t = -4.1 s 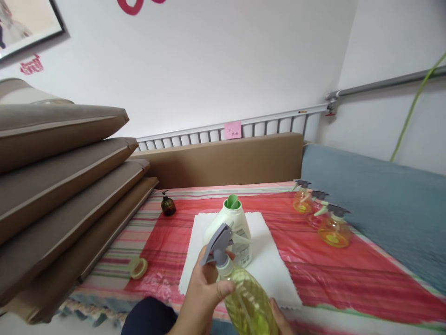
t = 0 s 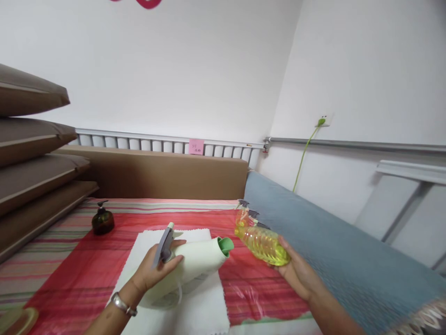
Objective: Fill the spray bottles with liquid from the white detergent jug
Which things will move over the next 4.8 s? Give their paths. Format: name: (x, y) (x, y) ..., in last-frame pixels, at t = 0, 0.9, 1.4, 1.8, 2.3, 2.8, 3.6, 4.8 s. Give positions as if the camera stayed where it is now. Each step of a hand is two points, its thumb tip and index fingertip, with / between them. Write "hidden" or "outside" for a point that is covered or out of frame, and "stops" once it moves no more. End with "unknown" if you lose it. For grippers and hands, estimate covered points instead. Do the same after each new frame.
white detergent jug with green spout: (187, 267) (184, 265) (183, 266) (183, 267) (183, 267) (182, 267) (178, 267) (168, 252)
ribbed yellow translucent spray bottle: (264, 245) (258, 244) (257, 243) (258, 240) (257, 237) (252, 232) (235, 224) (252, 286)
gray trigger spray head with tube: (164, 246) (163, 245) (163, 245) (163, 246) (164, 246) (163, 246) (160, 247) (124, 241)
left hand: (179, 256)/(183, 243) (178, 256)/(182, 242) (177, 256)/(182, 242) (177, 257)/(181, 242) (177, 257)/(181, 242) (177, 258)/(181, 242) (174, 259)/(179, 243) (147, 238)/(149, 229)
right hand: (277, 236)/(268, 235) (269, 231)/(263, 229) (268, 229)/(264, 227) (266, 227)/(264, 225) (264, 225)/(262, 222) (256, 223)/(258, 214) (233, 227)/(233, 202) (266, 282)/(255, 276)

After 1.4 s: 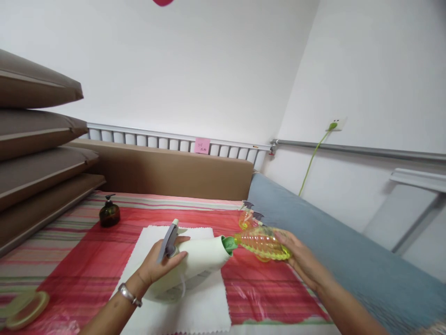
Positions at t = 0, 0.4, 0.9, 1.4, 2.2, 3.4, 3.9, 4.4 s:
white detergent jug with green spout: (190, 262) (190, 263) (189, 263) (189, 263) (185, 263) (175, 248) (183, 247) (181, 246)
ribbed yellow translucent spray bottle: (263, 245) (264, 242) (264, 239) (259, 234) (243, 224) (255, 287) (238, 297) (219, 308)
gray trigger spray head with tube: (169, 241) (170, 241) (170, 241) (170, 242) (167, 242) (132, 235) (148, 243) (114, 247)
left hand: (184, 252)/(187, 239) (183, 253)/(187, 239) (183, 253)/(187, 239) (183, 254)/(187, 239) (180, 255)/(185, 239) (154, 233)/(155, 224) (164, 241)/(164, 231) (136, 241)/(142, 229)
right hand: (276, 231)/(271, 230) (274, 229)/(271, 227) (272, 227)/(269, 224) (263, 224)/(265, 216) (241, 228)/(242, 203) (270, 284)/(259, 278) unknown

